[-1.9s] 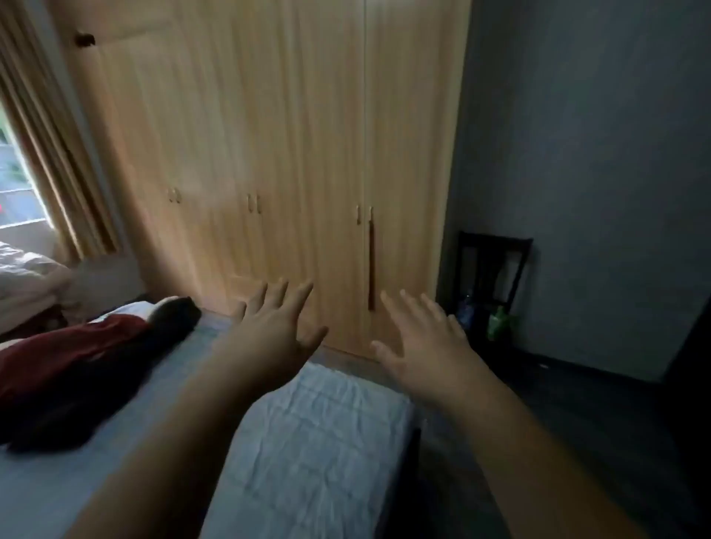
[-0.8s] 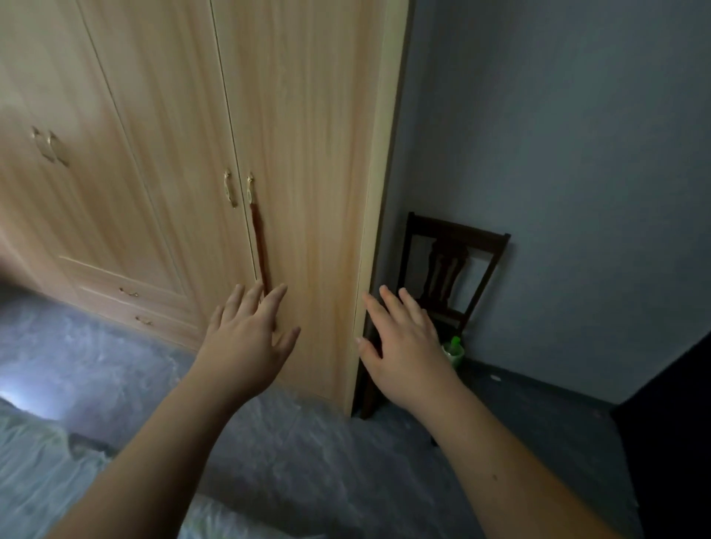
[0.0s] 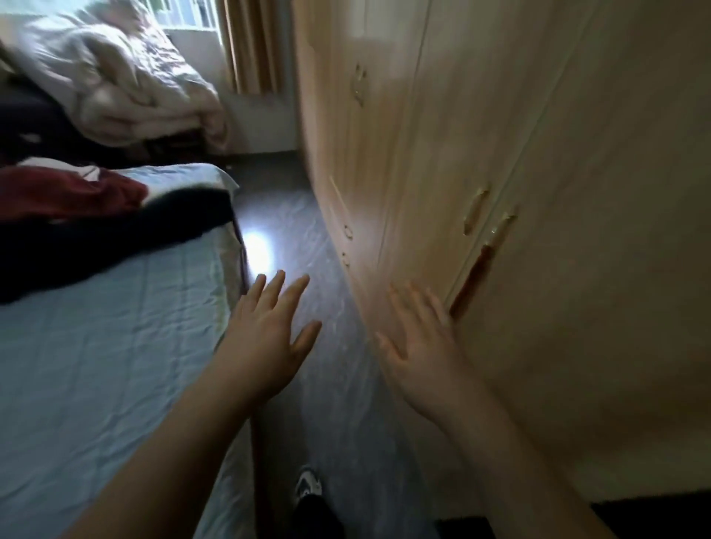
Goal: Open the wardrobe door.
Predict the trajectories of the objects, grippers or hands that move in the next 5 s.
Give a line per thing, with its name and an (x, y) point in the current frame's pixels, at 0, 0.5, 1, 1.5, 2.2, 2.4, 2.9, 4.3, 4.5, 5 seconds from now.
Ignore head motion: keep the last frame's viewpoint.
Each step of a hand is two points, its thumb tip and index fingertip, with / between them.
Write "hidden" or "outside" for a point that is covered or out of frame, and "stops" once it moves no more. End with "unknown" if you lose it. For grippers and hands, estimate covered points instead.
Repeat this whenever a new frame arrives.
right wooden wardrobe door: (318, 83) (318, 83) (318, 83) (318, 83) (318, 83) (318, 83) (318, 83) (315, 58) (314, 64) (296, 48)
left hand: (317, 319)/(302, 271) (247, 151)/(233, 121) (263, 75)/(251, 71) (229, 61)/(218, 47) (260, 28)/(257, 18) (265, 20)/(264, 11) (288, 22)/(296, 14) (249, 34)/(263, 31) (241, 42)/(254, 34) (235, 42)/(249, 37)
right hand: (377, 327)/(391, 278) (285, 149)/(292, 119) (283, 81)/(287, 65) (247, 61)/(251, 50) (267, 31)/(273, 22) (274, 23)/(280, 16) (287, 23)/(298, 15) (253, 44)/(260, 39) (246, 49)/(253, 43) (226, 43)/(234, 33)

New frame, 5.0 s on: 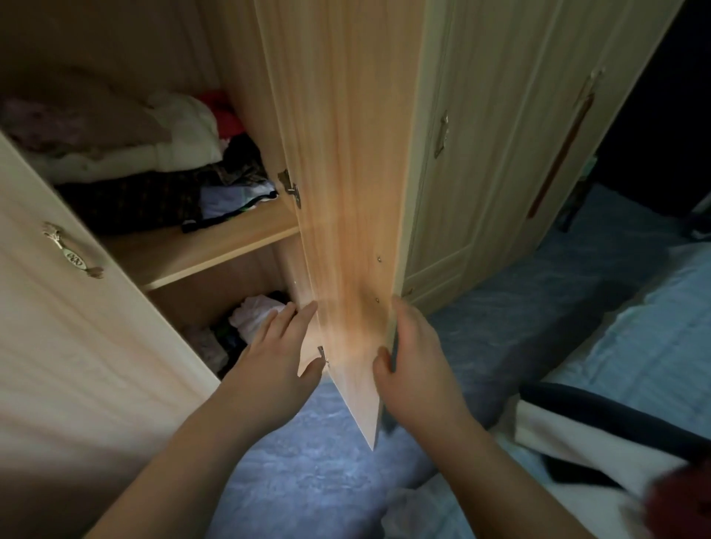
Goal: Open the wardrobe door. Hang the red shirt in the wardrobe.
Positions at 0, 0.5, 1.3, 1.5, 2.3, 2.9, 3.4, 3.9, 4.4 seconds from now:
right wooden wardrobe door: (350, 200) (365, 382) stops
left wooden wardrobe door: (72, 356) (72, 356) outside outside outside outside outside hidden hidden
left hand: (323, 352)/(313, 300) (138, 360)/(107, 312) (74, 267)/(72, 247) (67, 286)/(59, 269) outside outside outside outside outside
right hand: (380, 347)/(387, 293) (211, 355)/(194, 305) (140, 305)/(134, 266) (132, 330)/(122, 284) outside outside outside outside outside

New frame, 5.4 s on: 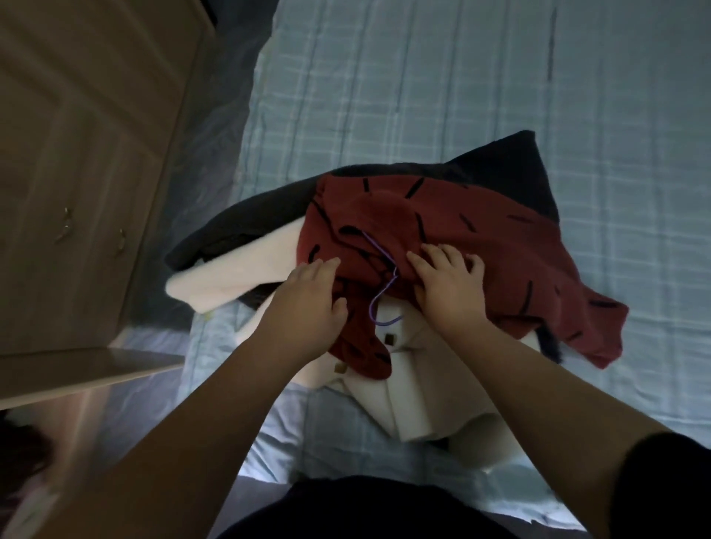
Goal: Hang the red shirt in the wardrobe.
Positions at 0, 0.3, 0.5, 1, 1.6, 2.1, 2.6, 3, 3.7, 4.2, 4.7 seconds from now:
red shirt on purple hanger: (450, 250) (451, 251) (449, 259) (471, 291) (644, 311) (694, 292) (616, 259) (588, 231) (526, 203) (592, 198) (503, 210)
left hand: (340, 299)/(330, 262) (351, 290)/(341, 251) (349, 292)/(340, 245) (406, 261)/(398, 155) unknown
right hand: (418, 285)/(414, 258) (412, 284)/(412, 272) (423, 300)/(422, 286) (574, 227)/(565, 212) unknown

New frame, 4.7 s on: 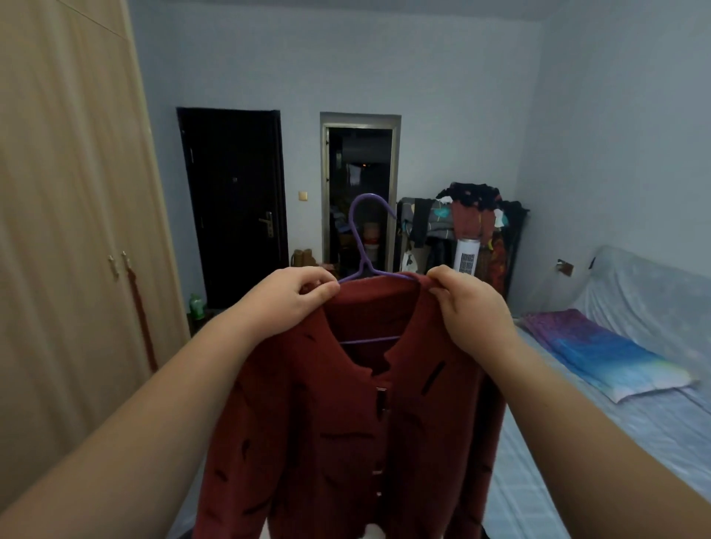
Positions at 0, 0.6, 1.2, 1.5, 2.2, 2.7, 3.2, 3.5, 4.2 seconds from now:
red shirt on purple hanger: (355, 417) (366, 447) (355, 529) outside outside hidden hidden hidden hidden
left hand: (338, 288)/(342, 286) (368, 302)/(375, 319) (327, 372)/(353, 355) (285, 374)/(307, 349) unknown
right hand: (434, 287)/(428, 280) (404, 328)/(408, 309) (364, 408)/(373, 396) (324, 388)/(347, 390) outside unknown

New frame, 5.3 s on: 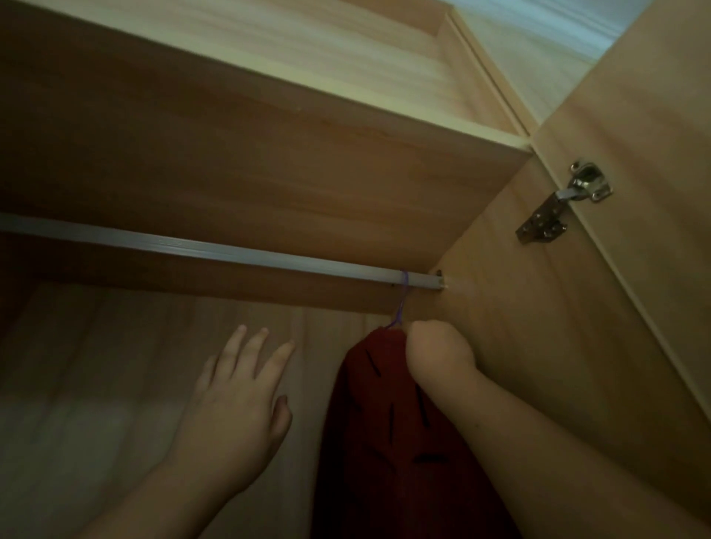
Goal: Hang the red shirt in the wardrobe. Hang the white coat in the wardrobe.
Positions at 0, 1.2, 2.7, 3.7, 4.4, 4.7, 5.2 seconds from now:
red shirt on purple hanger: (394, 445) outside hidden hidden hidden hidden hidden

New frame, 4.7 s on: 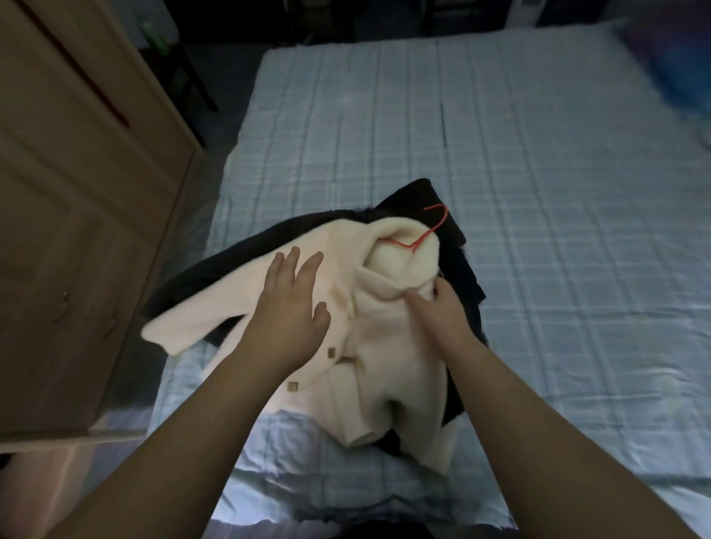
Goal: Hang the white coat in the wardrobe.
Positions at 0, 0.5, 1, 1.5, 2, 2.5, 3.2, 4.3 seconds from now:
white coat on red hanger: (350, 328) (331, 346) (405, 363) (405, 300) (369, 262) (396, 312) (432, 293) (390, 322)
left hand: (320, 303)/(314, 252) (188, 411)/(158, 311) unknown
right hand: (409, 286)/(420, 275) (381, 373)/(376, 354) unknown

